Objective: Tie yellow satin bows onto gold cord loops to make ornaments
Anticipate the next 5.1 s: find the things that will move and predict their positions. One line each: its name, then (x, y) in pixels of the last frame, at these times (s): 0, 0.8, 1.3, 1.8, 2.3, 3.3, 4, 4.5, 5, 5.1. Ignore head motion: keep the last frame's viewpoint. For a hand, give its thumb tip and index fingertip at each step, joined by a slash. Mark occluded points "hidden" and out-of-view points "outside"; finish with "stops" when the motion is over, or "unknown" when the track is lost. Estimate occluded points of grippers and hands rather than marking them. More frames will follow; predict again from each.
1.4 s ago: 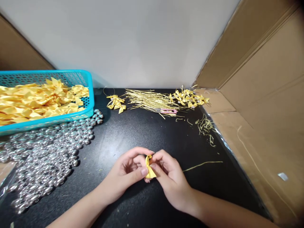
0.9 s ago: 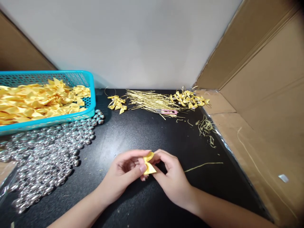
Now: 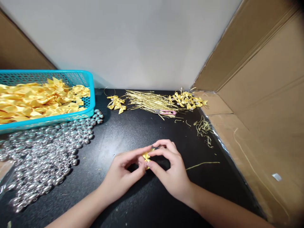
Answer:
yellow satin bow: (147, 158) (150, 163) (152, 164) (152, 161) (153, 162) (148, 152) (143, 148) (135, 147) (136, 146) (136, 144)
gold cord with needle: (200, 164) (200, 165) (201, 166) (176, 154) (238, 146) (200, 151) (197, 153) (182, 148) (171, 145) (170, 145)
left hand: (148, 163)/(154, 149) (150, 163)/(155, 159) (152, 165)/(156, 163) (152, 164)/(157, 158) (151, 165)/(159, 161) (149, 156)/(152, 154) (144, 150)/(149, 144) (135, 151)/(139, 141) (136, 149)/(138, 138) (136, 147)/(137, 134)
right hand: (150, 160)/(149, 158) (152, 157)/(151, 161) (152, 158)/(150, 164) (216, 129)/(218, 131) unknown

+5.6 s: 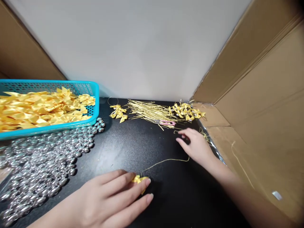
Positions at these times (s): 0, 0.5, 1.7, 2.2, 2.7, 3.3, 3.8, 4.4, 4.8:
gold cord with needle: (169, 160) (165, 157) (175, 153) (175, 153) (176, 155) (176, 155) (148, 168) (149, 166) (162, 158)
pink thread snips: (165, 123) (161, 120) (146, 169) (148, 170) (146, 172) (148, 171) (153, 159) (149, 175) (161, 129)
left hand: (130, 207)/(155, 198) (134, 204)/(153, 201) (134, 195)/(143, 196) (138, 194)/(146, 190) (139, 195)/(147, 191) (137, 194)/(146, 191) (138, 199)/(144, 204) (132, 207)/(143, 207) (134, 195)/(150, 195)
right hand: (177, 138)/(176, 135) (163, 123)/(165, 123) (151, 175)/(149, 175) (152, 177)/(149, 175) (150, 177)/(147, 178) (150, 175)/(151, 179) (156, 164)/(152, 164) (151, 181)/(151, 179) (161, 132)/(160, 130)

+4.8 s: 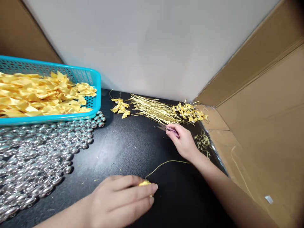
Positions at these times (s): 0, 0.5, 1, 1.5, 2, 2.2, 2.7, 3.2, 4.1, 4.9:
yellow satin bow: (145, 184) (139, 154) (138, 153) (138, 153) (136, 153) (137, 154) (137, 152) (135, 158) (133, 157) hidden
gold cord with needle: (170, 161) (170, 162) (171, 162) (168, 162) (172, 157) (175, 148) (180, 148) (177, 156) (176, 178) hidden
pink thread snips: (169, 129) (162, 115) (166, 118) stops
left hand: (141, 199)/(159, 201) (139, 155)/(134, 147) (138, 155)/(130, 149) (138, 153)/(129, 146) (136, 151)/(129, 147) (136, 152)/(129, 152) (139, 156)/(139, 150) (135, 162)/(143, 154) (90, 146)/(85, 151) unknown
right hand: (166, 132)/(165, 129) (160, 116)/(160, 115) (181, 127)/(183, 129) (188, 146)/(186, 150) (204, 135)/(198, 138) (220, 132)/(212, 136) (239, 136)/(234, 136) (220, 138)/(219, 141) (212, 156)/(192, 155) unknown

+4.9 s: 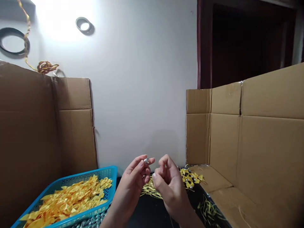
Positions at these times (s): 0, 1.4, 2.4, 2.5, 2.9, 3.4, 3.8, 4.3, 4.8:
yellow satin bow: hidden (145, 226) outside (149, 226) (162, 219) outside outside outside outside
gold cord with needle: hidden (148, 197) (155, 185) (152, 181) (157, 172) (168, 172) (174, 181) (185, 211) hidden
small silver bell: (147, 161) hidden hidden hidden hidden hidden outside outside outside
left hand: (146, 161)/(145, 158) (147, 136)/(147, 137) (148, 148)/(148, 144) (144, 163)/(148, 164) (155, 189)/(167, 199) (163, 218)/(177, 221) outside outside outside
right hand: (153, 173)/(161, 175) (147, 174)/(148, 169) (152, 139)/(153, 141) (152, 137)/(153, 139) (151, 130)/(152, 133) (165, 135)/(168, 137) (175, 142)/(177, 144) (186, 163)/(188, 163) outside

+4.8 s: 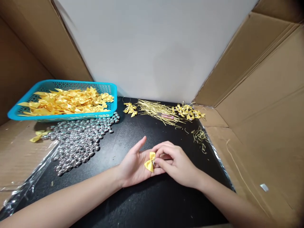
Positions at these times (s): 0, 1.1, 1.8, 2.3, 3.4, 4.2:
yellow satin bow: (151, 161) (152, 149) (154, 152) stops
small silver bell: (155, 163) (154, 154) (154, 155) (155, 156) hidden hidden
left hand: (149, 137)/(170, 151) (152, 152)/(151, 154) (152, 156)/(151, 157) (150, 157)/(151, 158) (149, 160)/(152, 161) (147, 159)/(151, 158)
right hand: (157, 160)/(158, 164) (158, 157)/(161, 165) (155, 159)/(164, 166) (156, 160)/(164, 166) (157, 161)/(165, 166) (152, 165)/(155, 168)

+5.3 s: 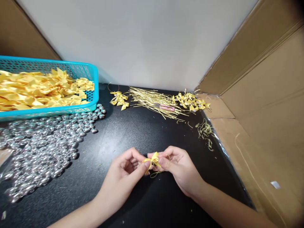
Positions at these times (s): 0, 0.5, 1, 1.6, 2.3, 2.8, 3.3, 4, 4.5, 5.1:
left hand: (150, 162)/(146, 169) (151, 163)/(146, 170) (151, 162)/(146, 169) (151, 163)/(147, 169) (149, 165)/(148, 171) (148, 165)/(147, 172) (149, 165)/(147, 172) (149, 165)/(147, 173) (148, 168)/(147, 176) (145, 173)/(147, 178)
right hand: (157, 160)/(160, 161) (155, 160)/(159, 161) (156, 160)/(159, 161) (156, 160)/(161, 163) (156, 164)/(157, 167) (158, 164)/(155, 167) (157, 165)/(154, 169) (159, 167)/(145, 170) (156, 173)/(144, 173) (158, 167)/(152, 167)

